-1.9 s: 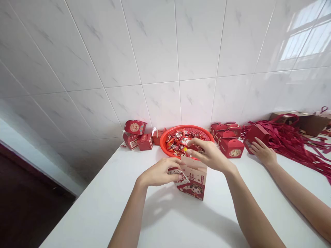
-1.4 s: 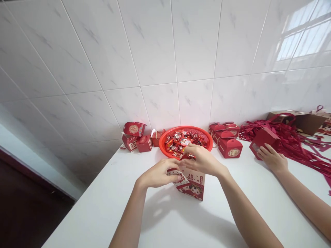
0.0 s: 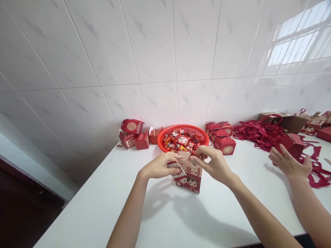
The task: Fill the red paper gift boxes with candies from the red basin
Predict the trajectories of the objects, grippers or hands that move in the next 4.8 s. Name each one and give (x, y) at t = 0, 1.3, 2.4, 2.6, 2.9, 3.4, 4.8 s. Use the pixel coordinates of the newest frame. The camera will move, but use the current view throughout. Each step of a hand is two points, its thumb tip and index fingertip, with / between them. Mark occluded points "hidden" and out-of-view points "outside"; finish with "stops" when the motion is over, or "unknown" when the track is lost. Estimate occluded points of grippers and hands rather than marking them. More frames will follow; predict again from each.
white and red patterned candy packet: (177, 170) (196, 147) (193, 151) (191, 153) (188, 157) (188, 160) hidden
left hand: (180, 171)/(182, 171) (188, 158)/(189, 157) (189, 158)/(191, 162) (188, 160)/(188, 160) (188, 163)/(190, 159) (187, 166)/(190, 159) (187, 164)/(188, 156)
right hand: (190, 160)/(195, 164) (196, 150)/(199, 147) (200, 154)/(203, 158) (199, 157)/(199, 159) (198, 160)/(197, 163) (199, 161)/(193, 162) (195, 166)/(189, 157)

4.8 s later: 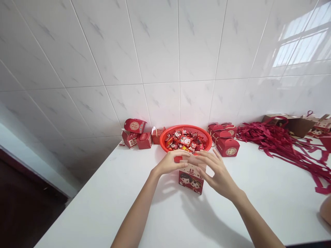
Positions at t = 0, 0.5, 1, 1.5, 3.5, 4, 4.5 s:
red and cream gift box with cartoon couple: (192, 178) (193, 173) (219, 160) hidden (240, 135) stops
red gift box with cord handle and white interior: (134, 126) (134, 126) (134, 126) (134, 126) (147, 126) (174, 166) (197, 179)
left hand: (190, 165)/(191, 157) (186, 161)/(190, 163) (186, 157)/(185, 158) (186, 160)/(187, 158) (140, 128)/(139, 126) (160, 147)/(162, 151) (187, 169)/(189, 170)
right hand: (198, 167)/(192, 158) (204, 160)/(201, 162) (236, 151)/(234, 152) unknown

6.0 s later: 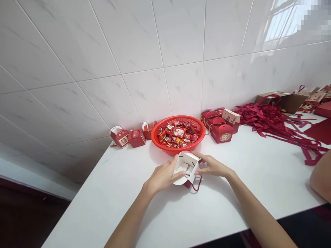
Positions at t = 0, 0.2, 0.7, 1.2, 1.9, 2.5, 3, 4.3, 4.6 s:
left hand: (185, 171)/(180, 157) (184, 166)/(180, 154) (172, 141)/(172, 141) (177, 150)/(181, 147) (183, 135)/(178, 136) (183, 147)/(182, 144) unknown
right hand: (194, 174)/(187, 152) (195, 171)/(188, 152) (201, 149)/(198, 151) (205, 145)/(204, 152) (203, 147)/(202, 152) (202, 148)/(202, 153) (202, 149)/(201, 154) (201, 151)/(200, 156) (196, 139)/(194, 141)

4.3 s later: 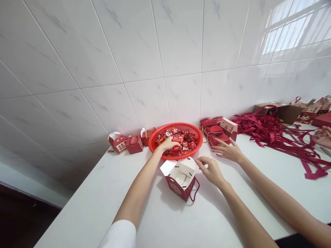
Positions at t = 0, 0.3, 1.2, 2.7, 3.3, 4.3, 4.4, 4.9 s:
left hand: (180, 145)/(177, 140) (181, 143)/(180, 136) (186, 154)/(186, 153) (171, 136)/(175, 134) (188, 156)/(186, 149) (188, 152)/(188, 149) (189, 152)/(189, 151) (189, 154)/(188, 155)
right hand: (197, 161)/(197, 166) (193, 148)/(191, 150) (189, 127)/(191, 131) stops

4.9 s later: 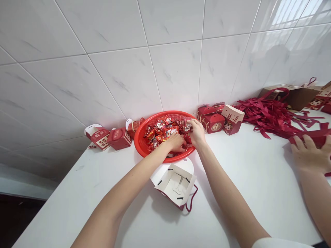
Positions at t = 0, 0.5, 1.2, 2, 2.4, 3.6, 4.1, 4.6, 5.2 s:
left hand: (184, 150)/(184, 151) (176, 126)/(174, 132) (179, 124)/(180, 123) (174, 123)/(176, 117) (174, 130)/(182, 129) (176, 135)/(171, 136) (170, 116)/(165, 126) (174, 120)/(166, 128) (170, 114)/(171, 118)
right hand: (187, 121)/(189, 123) (187, 121)/(189, 122) (179, 123)/(182, 124) (182, 122)/(186, 122) (184, 120)/(188, 122) (187, 120)/(190, 121) (180, 122)/(183, 120) stops

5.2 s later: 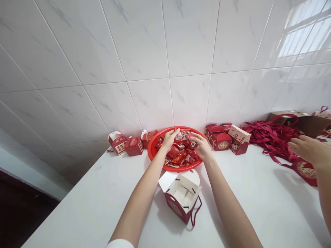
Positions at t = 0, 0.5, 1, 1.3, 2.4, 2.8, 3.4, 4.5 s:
red gift box with cord handle and white interior: (182, 197) (182, 197) (182, 197) (182, 197) (182, 197) (183, 201) (183, 202) (184, 205)
handful of red wrapped candies: (190, 140) (191, 140) (192, 140) (185, 143) (189, 172) (183, 180) (182, 202) hidden
red wrapped candies: hidden hidden (170, 139) (163, 148) (179, 185) (179, 205) (179, 205) hidden
left hand: (181, 128)/(182, 132) (180, 128)/(180, 134) (177, 140)/(174, 133) (172, 148)/(171, 142) (174, 185)/(174, 173) (171, 214)/(174, 184) (169, 216)/(175, 185) (179, 216)/(186, 200)
right hand: (190, 137)/(191, 133) (191, 135)/(192, 134) (191, 135)/(193, 134) (184, 140)/(184, 136) (188, 180)/(188, 172) (182, 186)/(179, 185) (181, 189)/(174, 188) (193, 198)/(191, 184)

